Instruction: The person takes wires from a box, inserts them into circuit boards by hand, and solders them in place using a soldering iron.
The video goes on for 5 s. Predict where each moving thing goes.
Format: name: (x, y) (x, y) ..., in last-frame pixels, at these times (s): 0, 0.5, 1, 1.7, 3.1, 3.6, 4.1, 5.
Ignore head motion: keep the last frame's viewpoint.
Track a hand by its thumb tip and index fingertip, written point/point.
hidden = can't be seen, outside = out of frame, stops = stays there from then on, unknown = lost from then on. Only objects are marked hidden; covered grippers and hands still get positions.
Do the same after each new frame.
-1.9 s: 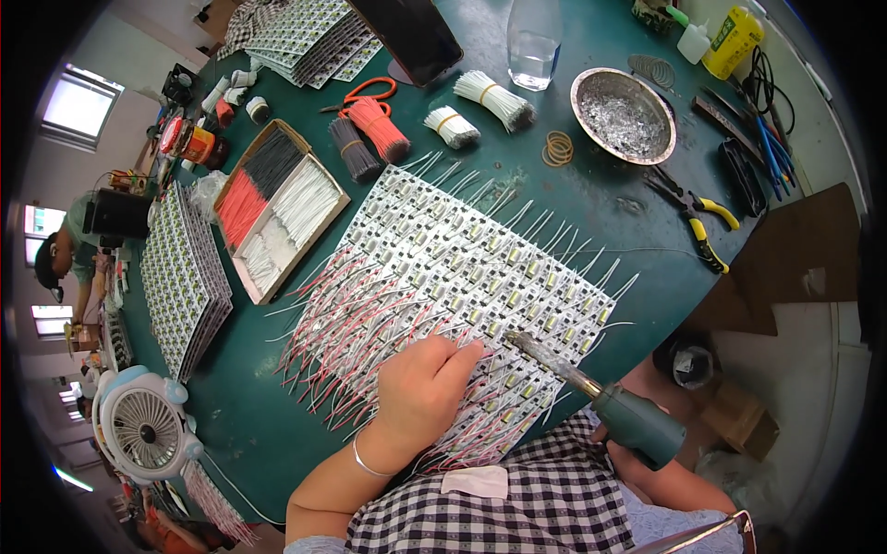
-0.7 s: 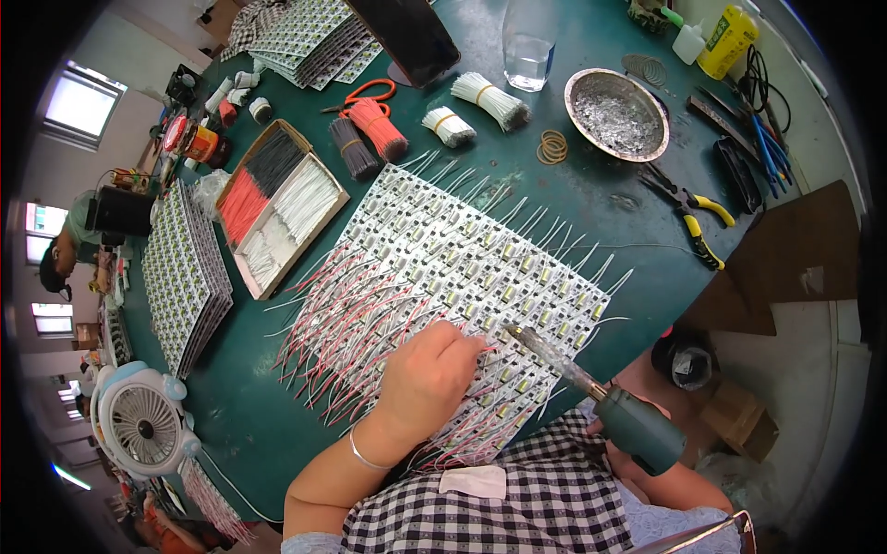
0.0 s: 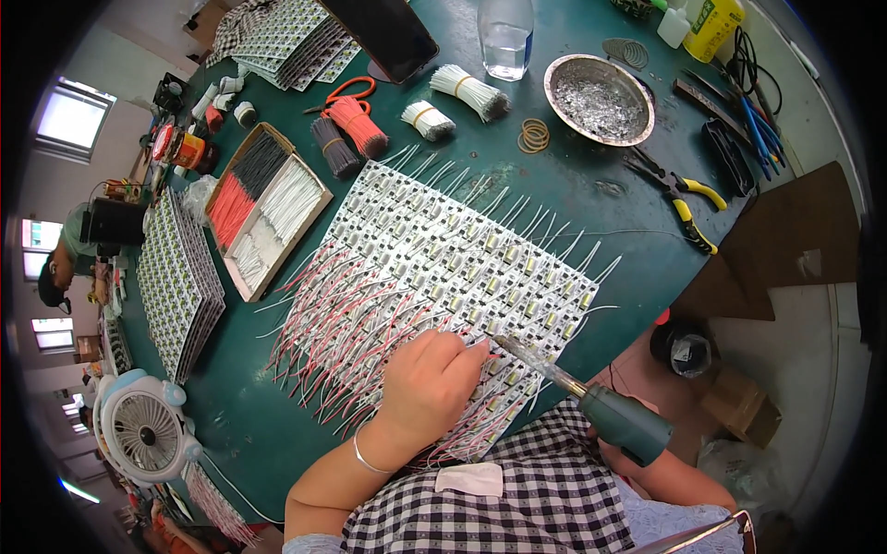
green soldering gun: (603, 407) (596, 405) (616, 417) (613, 417) (636, 423) (619, 420) (633, 424) (638, 433)
red wires: (492, 356) (493, 357) (491, 356) (508, 366) (522, 370) (519, 370) (520, 369) (538, 382)
left hand: (469, 360)/(480, 351) (475, 361)/(483, 352) (474, 360)/(483, 351) (490, 367)/(495, 365) (499, 386)/(515, 371) (503, 383)/(514, 372) (502, 381)/(514, 373) (517, 390)/(533, 386)
right hand: (592, 431)/(592, 409) (588, 429)/(586, 415) (602, 428)/(591, 411) (600, 436)/(599, 415) (619, 445)/(614, 427) (612, 440)/(608, 428) (620, 425)/(611, 424) (619, 444)/(617, 433)

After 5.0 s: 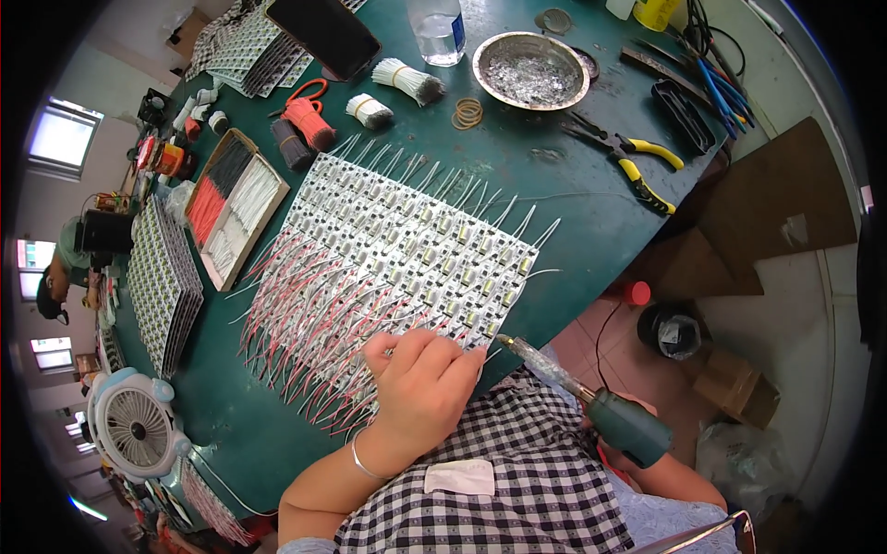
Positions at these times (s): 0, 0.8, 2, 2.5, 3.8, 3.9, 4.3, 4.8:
green soldering gun: (610, 411) (589, 412) (668, 265) (683, 153) (644, 151) stops
left hand: (466, 362)/(480, 357) (468, 363)/(468, 365) (449, 422)/(443, 365) (307, 409)/(302, 393) (317, 195)/(310, 191) (311, 210)/(306, 203) (263, 258)/(260, 257) (271, 257)/(277, 250)
right hand: (590, 423)/(587, 412) (574, 433)/(574, 413) (656, 314)/(633, 268) (694, 176)/(653, 161) (653, 181)/(617, 164) stops

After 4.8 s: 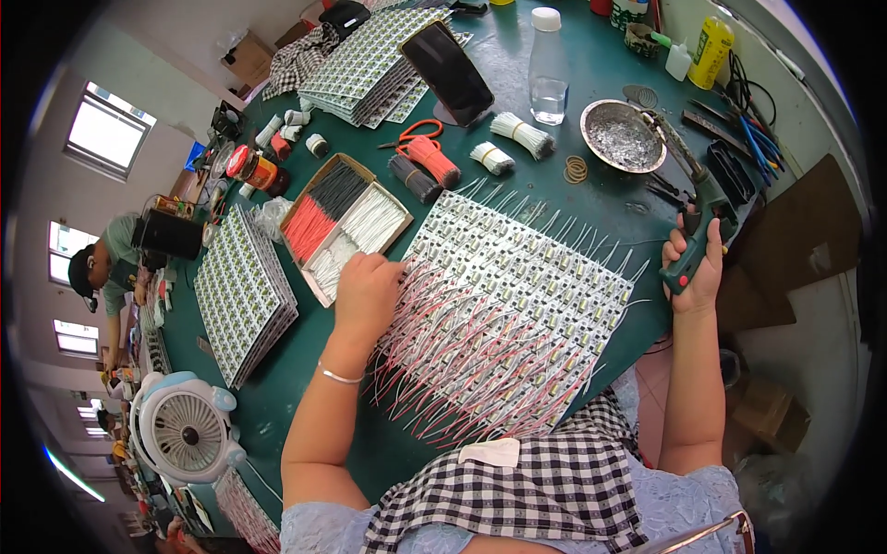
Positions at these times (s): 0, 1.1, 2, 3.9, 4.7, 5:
left hand: (393, 275)/(401, 269) (433, 292)/(436, 286) (505, 276)/(495, 269) (542, 281)/(530, 270) (499, 280)/(491, 274) (524, 262)/(520, 257)

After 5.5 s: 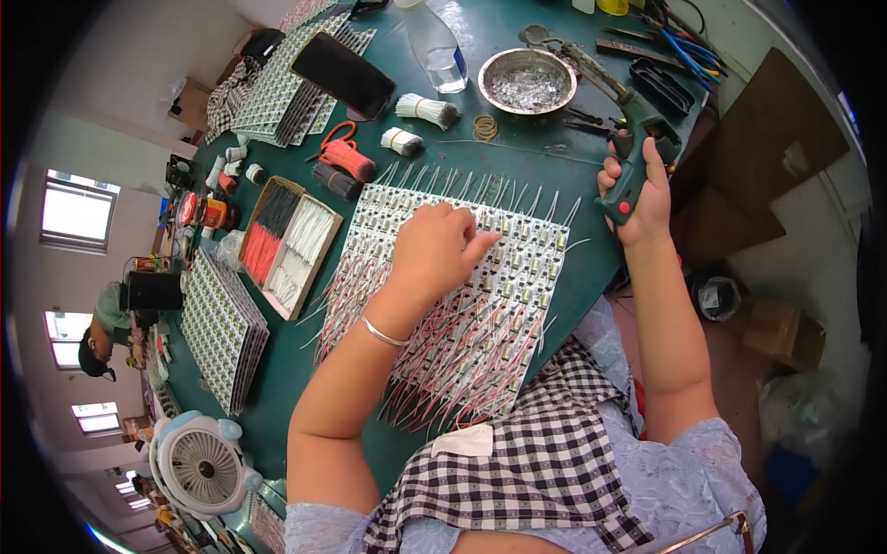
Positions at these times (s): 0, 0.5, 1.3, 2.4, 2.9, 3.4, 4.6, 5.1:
green soldering gun: (639, 115) (638, 114) (635, 114) (639, 115) (638, 111) (589, 177) (514, 223) (538, 219)
left hand: (488, 240)/(463, 240) (517, 259)/(508, 248) (512, 271)/(494, 266) (521, 319)/(516, 309) (504, 359)/(517, 340) unknown
right hand: (652, 138)/(624, 135) (650, 138)/(622, 135) (647, 138)/(620, 136) (651, 140)/(623, 137) (648, 134)/(620, 134) (610, 202)/(573, 208) (535, 242)/(505, 235) (553, 237)/(523, 242)

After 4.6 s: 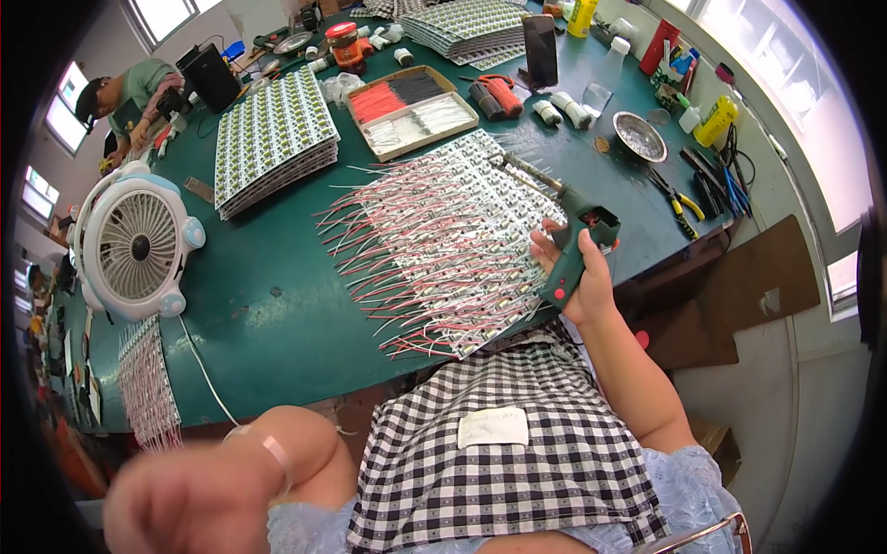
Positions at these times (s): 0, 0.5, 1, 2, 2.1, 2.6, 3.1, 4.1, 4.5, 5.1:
green soldering gun: (578, 212) (595, 219) (589, 219) (611, 207) (609, 211) (594, 229) (596, 212) (607, 216) (611, 209) (578, 183)
small bunch of black wires: hidden hidden hidden (423, 96) (423, 96) (422, 94) (417, 81) (376, 63) (335, 163) (487, 210)
right hand: (586, 231)/(564, 218) (599, 236)/(574, 229) (592, 239)/(569, 229) (617, 230)/(593, 222) unknown

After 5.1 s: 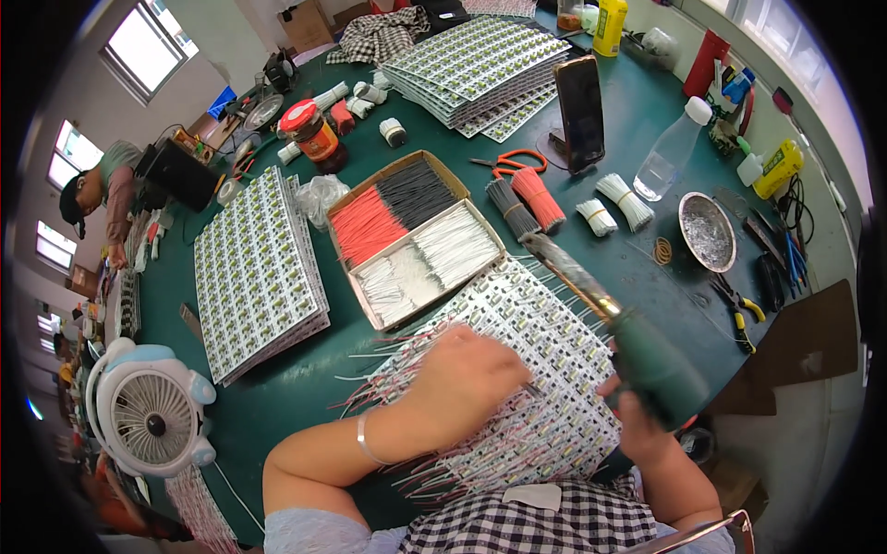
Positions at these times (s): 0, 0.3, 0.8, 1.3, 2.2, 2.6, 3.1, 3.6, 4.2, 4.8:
green soldering gun: (643, 349) (636, 301) (583, 339) (578, 335) (576, 331) (579, 330) (568, 332) (557, 330) (569, 329) (588, 344)
small bunch of black wires: (531, 388) (452, 304) (465, 301) (464, 300) (465, 301) (464, 299) (465, 302) (464, 302) (463, 302) (474, 307)
left hand: (503, 392)/(522, 384) (430, 308)/(445, 300) (449, 311)/(460, 305) stops
right hand: (608, 396)/(613, 362) (639, 345)/(626, 315) (575, 390)/(579, 360) (572, 388)/(571, 363) (580, 377)/(571, 350) (581, 374)/(573, 349) (573, 375)/(566, 352) (563, 375)/(558, 359) (571, 375)/(567, 355) (588, 390)/(580, 360)

